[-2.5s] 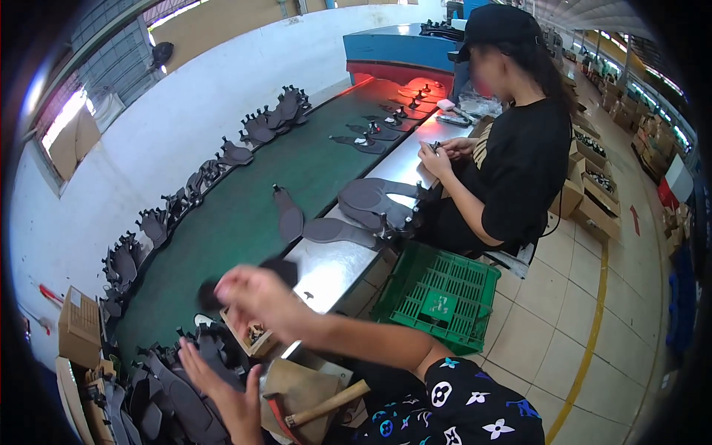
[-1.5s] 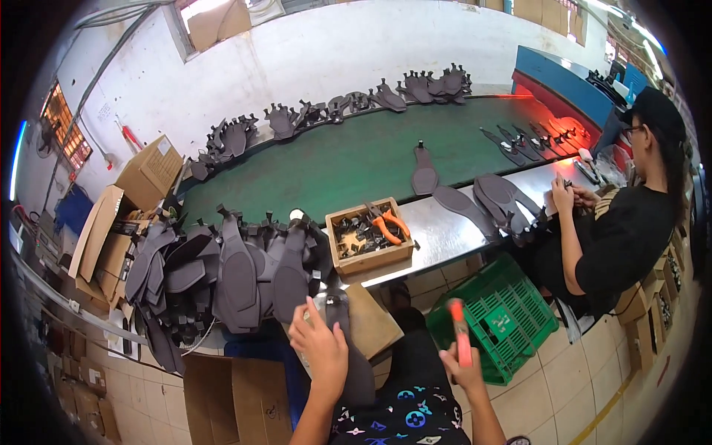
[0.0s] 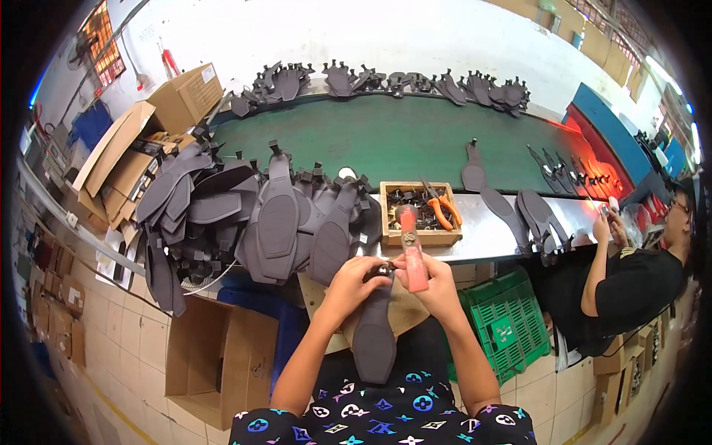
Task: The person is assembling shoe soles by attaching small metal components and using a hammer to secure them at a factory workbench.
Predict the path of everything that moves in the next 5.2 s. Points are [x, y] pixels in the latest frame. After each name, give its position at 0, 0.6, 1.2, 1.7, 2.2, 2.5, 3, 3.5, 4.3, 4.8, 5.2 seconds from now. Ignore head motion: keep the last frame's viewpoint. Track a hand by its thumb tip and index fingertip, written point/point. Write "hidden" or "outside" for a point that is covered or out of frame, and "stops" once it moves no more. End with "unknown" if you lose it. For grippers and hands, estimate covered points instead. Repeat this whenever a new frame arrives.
red-headed hammer with wooden handle: [414, 256] [368, 291] [385, 294] [492, 330] [381, 302] [401, 315] [401, 315] [401, 315] [401, 315] [387, 320] [495, 358]
dark gray heeled shoe sole: [375, 328] [378, 339] [380, 334] [381, 333] [385, 391] [391, 411] [409, 405] [394, 310] [322, 220] stops
dark gray heeled shoe sole: [538, 215] [538, 215] [538, 215] [538, 215] [538, 215] [538, 215] [538, 215] [538, 215] [494, 186] [300, 303] [363, 321]
small black heel tip with metal pin: [385, 269] [374, 273] [366, 277] [370, 280] [380, 351] [397, 372] hidden hidden hidden hidden hidden
left hand: [386, 280]/[381, 265] [368, 293]/[367, 274] [369, 291]/[368, 274] [372, 301]/[358, 261] [383, 366]/[383, 363] [398, 392]/[412, 389] [411, 388]/[424, 376] [397, 299]/[392, 268] [397, 228]/[385, 172] [300, 286]/[284, 265] [378, 262]/[378, 240]
right hand: [397, 274]/[398, 262] [386, 295]/[377, 280] [394, 323]/[394, 291] [429, 327]/[433, 302] [410, 317]/[395, 292] [404, 365]/[384, 359] [400, 379]/[386, 371] [443, 271]/[451, 236] [483, 176]/[477, 177] [392, 333]/[409, 303] [481, 359]/[482, 355]

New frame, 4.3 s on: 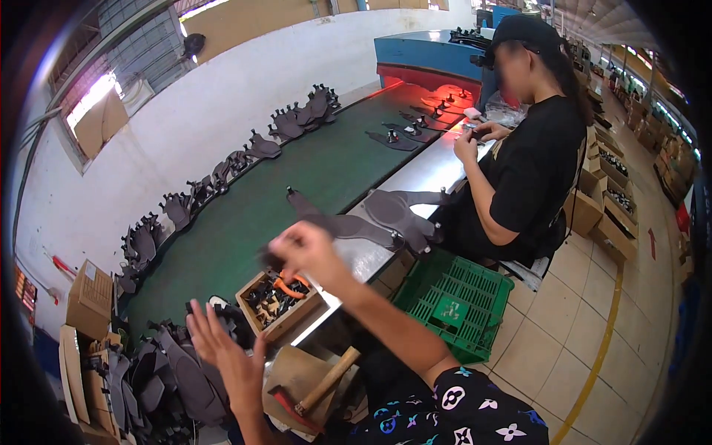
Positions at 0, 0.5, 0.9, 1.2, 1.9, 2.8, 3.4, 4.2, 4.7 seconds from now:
red-headed hammer with wooden handle: [315, 394] [324, 393] [453, 345] [420, 340] [361, 318] [286, 336] [289, 381] [324, 401] [313, 357]
dark gray heeled shoe sole: [300, 239] [244, 428] [302, 409] [302, 409] [302, 409] [313, 398] [330, 412] stops
small black heel tip with metal pin: hidden hidden hidden hidden [274, 327] [275, 366] [282, 369] [289, 372] [296, 402]
left hand: [255, 336]/[206, 309] [226, 421]/[211, 411] [272, 363]/[257, 349] [264, 305]/[263, 306] [271, 332]/[277, 331] [271, 367]/[260, 361] [292, 385]/[279, 373] [300, 387]/[265, 362] [295, 395]/[283, 379]
right hand: [277, 247]/[280, 246] [335, 400]/[329, 369] [438, 358]/[439, 353] [412, 356]/[410, 350] [332, 347]/[326, 335] [284, 372]/[282, 365] [302, 377]/[287, 372] [325, 418]/[304, 394] [325, 394]/[309, 384]

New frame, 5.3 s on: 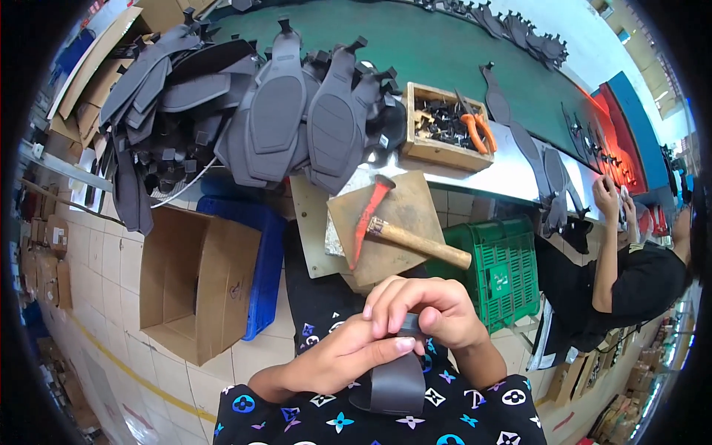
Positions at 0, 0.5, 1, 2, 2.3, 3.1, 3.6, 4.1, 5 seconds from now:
red-headed hammer with wooden handle: [396, 234] [396, 234] [396, 234] [396, 234] [396, 234] [396, 234] [412, 238] [484, 277] [540, 232]
dark gray heeled shoe sole: [396, 373] [405, 375] [418, 391] [418, 312] [265, 66] [269, 77] stops
dark gray heeled shoe sole: [531, 156] [531, 156] [531, 156] [531, 156] [531, 156] [534, 118] [376, 256] [398, 247] [398, 247]
small black heel tip with metal pin: [409, 323] [415, 317] [434, 335] [450, 250] hidden hidden hidden hidden hidden
left hand: [407, 343]/[420, 347] [415, 337]/[426, 354] [433, 354]/[440, 370] [425, 322]/[420, 273] [271, 67]/[248, 50] [431, 163]/[434, 90] [367, 222]/[356, 193] [419, 124]/[420, 116] [450, 244]/[459, 228]
right hand: [439, 314]/[386, 322] [445, 300]/[393, 318] [467, 321]/[405, 336] [461, 259]/[455, 238] [522, 225]/[512, 215] [539, 106]/[506, 88] [424, 264]/[447, 256] [470, 280]/[463, 282] [486, 246]/[482, 223]

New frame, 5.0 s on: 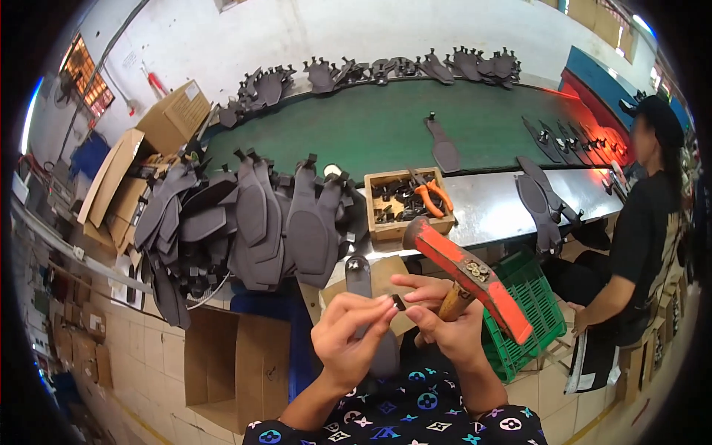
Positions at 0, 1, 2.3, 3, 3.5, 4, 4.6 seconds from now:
red-headed hammer with wooden handle: [465, 284] [429, 275] [366, 284] [446, 334] [413, 305] [393, 318] [393, 318]
dark gray heeled shoe sole: [370, 317] [368, 326] [385, 339] [384, 336] [385, 337] [382, 417] [381, 411]
small black heel tip with metal pin: [397, 303] [392, 299] hidden [366, 285] [376, 323] [389, 376] hidden
left hand: [391, 313]/[390, 301] [369, 295]/[365, 281] [367, 292]/[363, 277] [372, 302]/[350, 262] [370, 302]/[367, 282] [390, 394]/[383, 399] [394, 390]/[404, 369]
right hand: [410, 311]/[409, 292] [398, 302]/[394, 293] [375, 292]/[372, 276] [402, 339]/[397, 308] [407, 329]/[404, 307] [392, 345]/[377, 327] [395, 380]/[382, 370]

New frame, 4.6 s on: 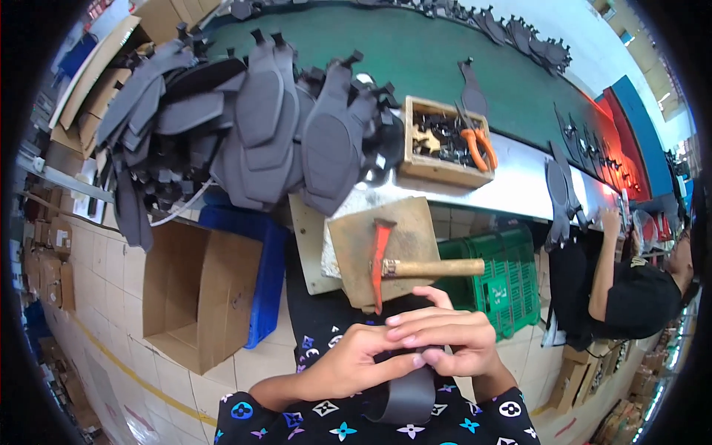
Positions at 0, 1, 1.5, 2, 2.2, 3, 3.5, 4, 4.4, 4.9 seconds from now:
red-headed hammer with wooden handle: [412, 268] [412, 268] [389, 262] [474, 302] [474, 284] [509, 246] [505, 267] [449, 184] [394, 199] [380, 220]
dark gray heeled shoe sole: [406, 392] [269, 97] stops
dark gray heeled shoe sole: [557, 197] [576, 199] [307, 253] [382, 285] [386, 275] [386, 275] [386, 275] [374, 278] [401, 283] [398, 286]
small black heel tip with metal pin: hidden hidden hidden hidden hidden [461, 148] [440, 275] [403, 204] [399, 208] [394, 212]
left hand: [419, 364]/[426, 337] [281, 99]/[277, 67] [328, 254]/[275, 195] [396, 194]/[400, 162] [399, 140]/[407, 130] [457, 150]/[453, 146] [425, 282]/[436, 272] [399, 209]/[394, 189] [390, 223]/[385, 206] [383, 226]/[385, 206]
right hand: [427, 355]/[411, 340] [557, 219]/[556, 219] [390, 295]/[430, 221] [471, 311]/[470, 310] [472, 300]/[467, 298] [501, 255]/[492, 243] [450, 297]/[451, 264] [421, 219]/[421, 204] [405, 224]/[400, 205] [406, 233]/[399, 216]

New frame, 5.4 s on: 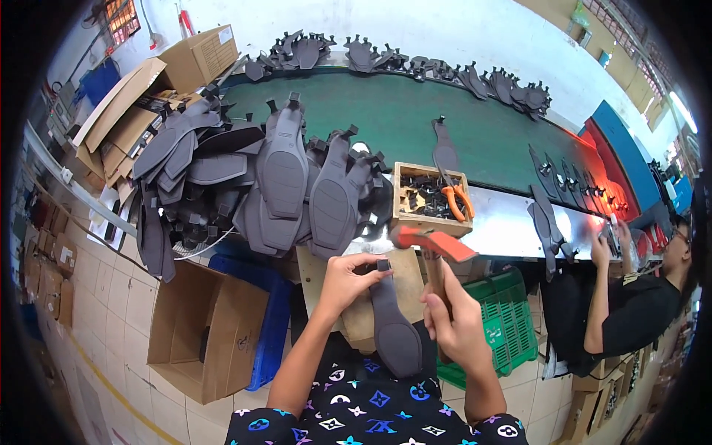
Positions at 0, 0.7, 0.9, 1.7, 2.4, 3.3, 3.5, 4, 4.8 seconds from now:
red-headed hammer with wooden handle: [434, 254] [518, 306] [417, 270] [387, 311] [391, 312] [391, 312] [391, 312] [391, 312] [448, 317]
dark gray heeled shoe sole: [393, 323] [392, 322] [393, 321] [401, 409] [414, 365] [188, 131] [187, 146] stops
dark gray heeled shoe sole: [543, 230] [543, 230] [543, 230] [543, 230] [543, 230] [543, 230] [530, 229] [538, 204] [381, 301]
small black heel tip with metal pin: [383, 265] [382, 264] [379, 265] [405, 365] [446, 306] hidden hidden hidden hidden
left hand: [385, 272]/[382, 261] [387, 281]/[372, 241] [386, 286]/[354, 227] [405, 383]/[389, 389] [412, 341]/[422, 318] [206, 158]/[196, 129] [264, 184]/[257, 149] [360, 261]/[343, 195] [370, 285]/[365, 269]
right hand: [427, 296]/[431, 263] [468, 326]/[476, 296] [425, 312]/[431, 279] [405, 332]/[391, 310] [458, 310]/[431, 305] [543, 268]/[545, 273] [525, 249]/[535, 255] [544, 192]/[538, 188] [440, 333]/[458, 316]

